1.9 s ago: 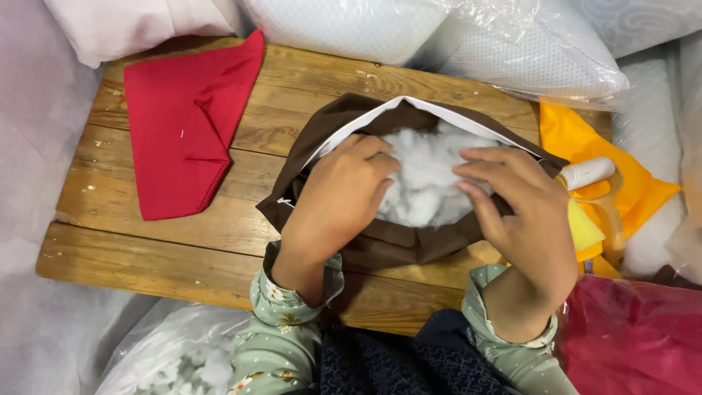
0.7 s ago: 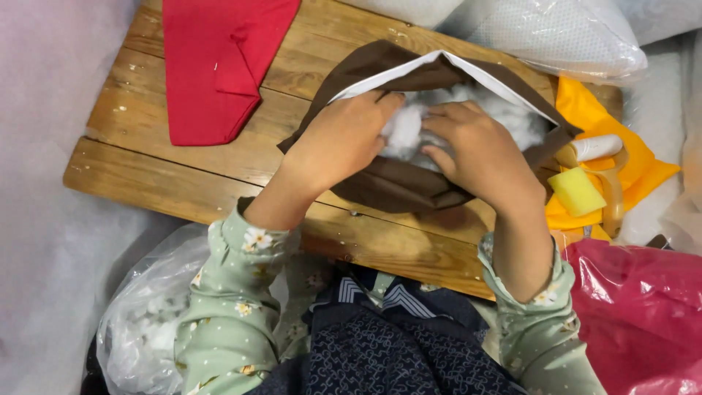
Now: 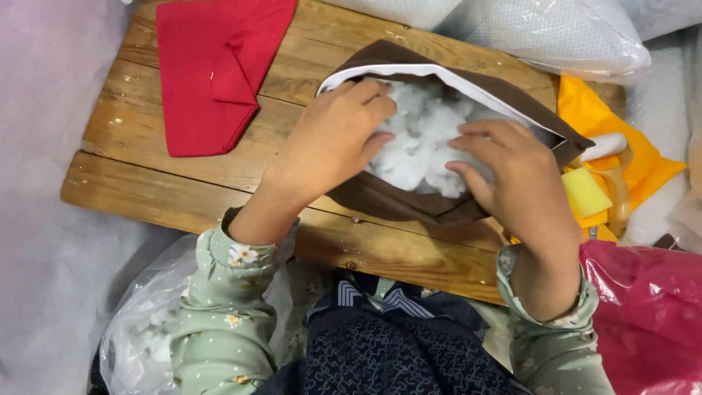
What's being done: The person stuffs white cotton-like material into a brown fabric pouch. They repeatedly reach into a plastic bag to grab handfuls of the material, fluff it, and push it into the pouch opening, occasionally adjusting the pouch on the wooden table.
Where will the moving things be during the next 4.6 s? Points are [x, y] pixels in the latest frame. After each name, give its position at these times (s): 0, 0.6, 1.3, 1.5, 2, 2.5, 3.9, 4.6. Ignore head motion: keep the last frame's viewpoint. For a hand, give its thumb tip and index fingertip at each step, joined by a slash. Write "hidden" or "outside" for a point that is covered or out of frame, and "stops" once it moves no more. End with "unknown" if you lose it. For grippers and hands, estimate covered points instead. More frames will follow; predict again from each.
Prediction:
brown fabric pouch: [444, 132] [411, 118] stops
white stuffing clump: hidden hidden hidden hidden [222, 302] [227, 312] [503, 129] [448, 120]
left hand: [388, 138]/[386, 116] [391, 161]/[390, 142] [162, 388]/[158, 380] [213, 365]/[205, 350] [212, 289]/[162, 275] [230, 340]/[234, 320] [448, 166]/[483, 141] [434, 117]/[456, 82]
right hand: [449, 164]/[451, 145] [427, 160]/[423, 142] [195, 351]/[185, 355] [219, 345]/[185, 327] [238, 317]/[224, 313] [242, 334]/[211, 301] [467, 167]/[496, 120] [455, 132]/[458, 117]

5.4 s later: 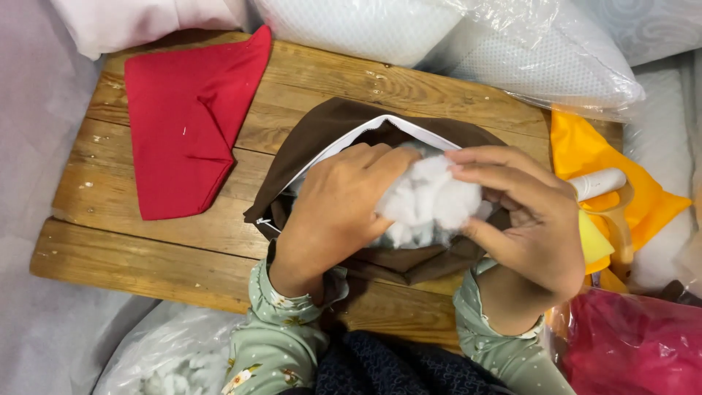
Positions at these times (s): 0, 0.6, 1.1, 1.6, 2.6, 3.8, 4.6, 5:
white stuffing clump: [430, 200] [409, 216] [406, 209] [402, 204] [400, 207] [396, 222] [411, 212] [410, 220]
left hand: [411, 200]/[415, 158] [393, 192]/[409, 201] [356, 195]/[376, 190] [328, 205]/[384, 173] [353, 179]/[364, 175] [342, 211]/[400, 141] [327, 181]/[367, 174] [388, 221]/[389, 175]
right hand: [449, 213]/[454, 173] [458, 194]/[458, 201] [533, 177]/[542, 181] [450, 184]/[445, 170] [509, 176]/[497, 188] [407, 196]/[400, 193] [482, 181]/[464, 170] [413, 224]/[398, 192]

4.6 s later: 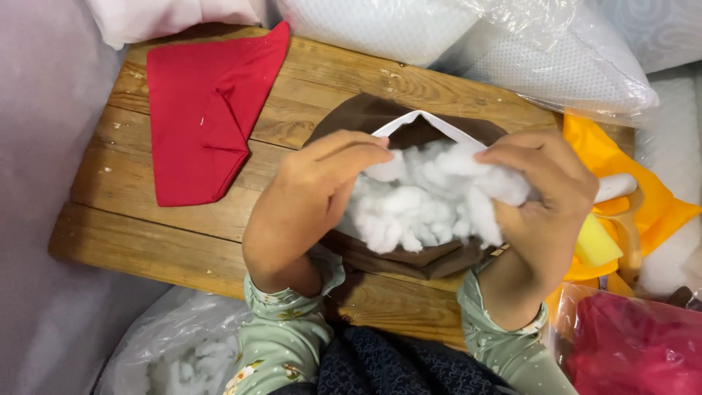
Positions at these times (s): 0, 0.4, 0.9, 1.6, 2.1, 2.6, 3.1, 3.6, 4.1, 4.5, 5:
white stuffing clump: [428, 197] [424, 209] [435, 209] [441, 187] [424, 223] [409, 219] [400, 211] hidden hidden hidden hidden
white stuffing clump: hidden hidden hidden hidden hidden hidden hidden hidden hidden [218, 351] [199, 365]
left hand: [348, 165]/[387, 158] [402, 210]/[405, 164] [422, 230]/[426, 170] [417, 211]/[421, 209] [392, 210]/[397, 186] [379, 219]/[396, 203] [377, 233]/[369, 209] [238, 327]/[233, 320] outside [218, 382]/[204, 360] outside/[157, 363]
right hand: [498, 171]/[480, 159] [427, 213]/[413, 182] [439, 195]/[449, 201] [425, 226]/[431, 224] [463, 244]/[448, 235] [439, 202]/[425, 198] [416, 206]/[408, 178] [381, 315]/[383, 318] outside [246, 334]/[205, 331] [220, 369]/[218, 363]

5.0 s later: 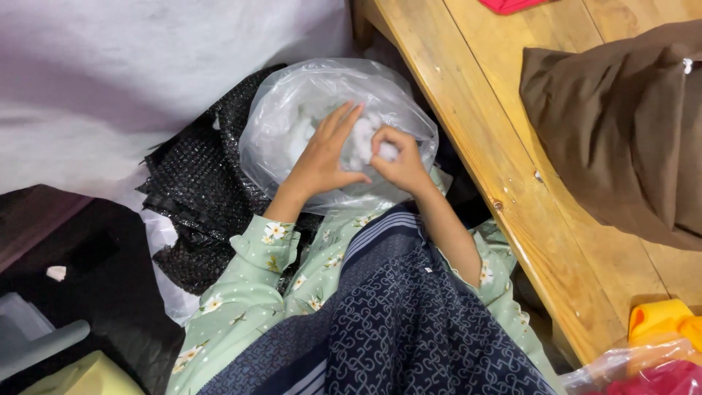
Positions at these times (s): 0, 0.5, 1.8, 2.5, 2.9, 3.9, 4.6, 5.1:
brown fabric pouch: [623, 132] [623, 132] [623, 132] [623, 132] [623, 132] [623, 132] [623, 132] outside
white stuffing clump: [371, 140] [516, 173] outside outside outside outside outside outside
left hand: [370, 186]/[363, 106] [481, 223]/[518, 116] outside outside outside outside outside outside
right hand: [368, 159]/[376, 153] [554, 167]/[568, 163] outside outside outside outside outside outside

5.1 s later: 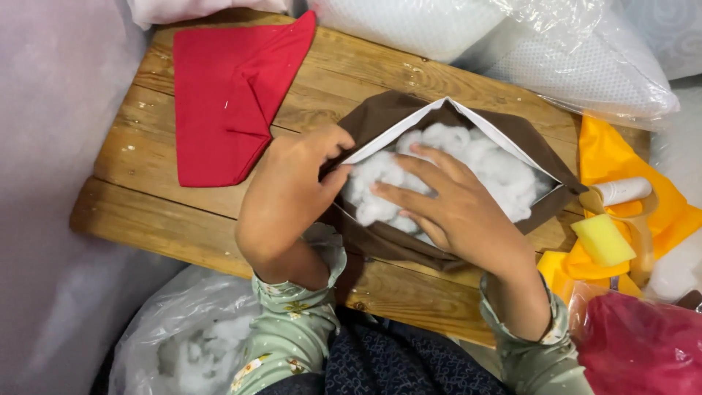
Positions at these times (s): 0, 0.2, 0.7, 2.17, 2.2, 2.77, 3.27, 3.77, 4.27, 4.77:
brown fabric pouch: [444, 179] [437, 179] [438, 189] [432, 176] [429, 179] [432, 169] [448, 164] [420, 176] stops
white stuffing clump: [395, 187] [446, 182] hidden hidden hidden hidden hidden hidden hidden hidden
left hand: [342, 169]/[348, 153] [405, 183]/[405, 159] [334, 143]/[352, 136] [383, 233]/[418, 160] [376, 228]/[409, 158] [375, 286]/[431, 157] [400, 246]/[424, 195] outside/[179, 376] [262, 381]/[259, 369] [220, 367]/[211, 354]
right hand: [402, 207]/[376, 189] [382, 207]/[389, 219] [543, 164]/[498, 179] [469, 246]/[450, 183] [468, 250]/[442, 179] [415, 245]/[399, 207] [457, 254]/[434, 210] [400, 360]/[392, 349] [218, 347]/[194, 327] [237, 322]/[226, 315]

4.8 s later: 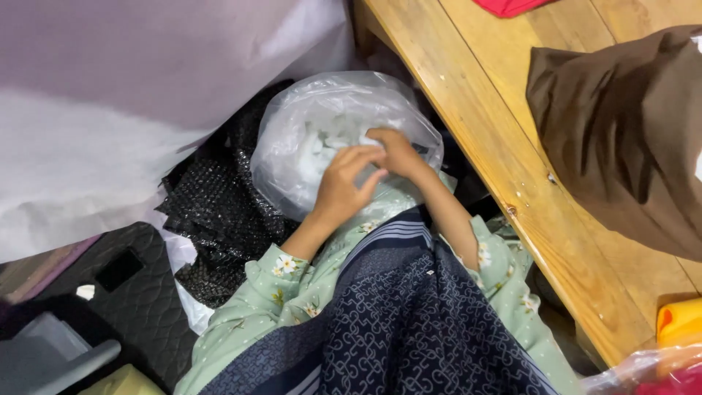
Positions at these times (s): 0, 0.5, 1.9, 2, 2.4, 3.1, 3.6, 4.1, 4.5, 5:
brown fabric pouch: [623, 137] [623, 137] [623, 137] [623, 137] [623, 137] [623, 137] [623, 137] [623, 137] [617, 176] [629, 170]
white stuffing clump: [367, 146] [409, 140] outside outside outside outside outside outside outside outside
left hand: [384, 173]/[385, 157] [363, 165]/[369, 111] outside outside outside outside outside outside outside outside
right hand: [369, 155]/[364, 143] [413, 153]/[424, 139] outside outside outside outside outside outside outside outside

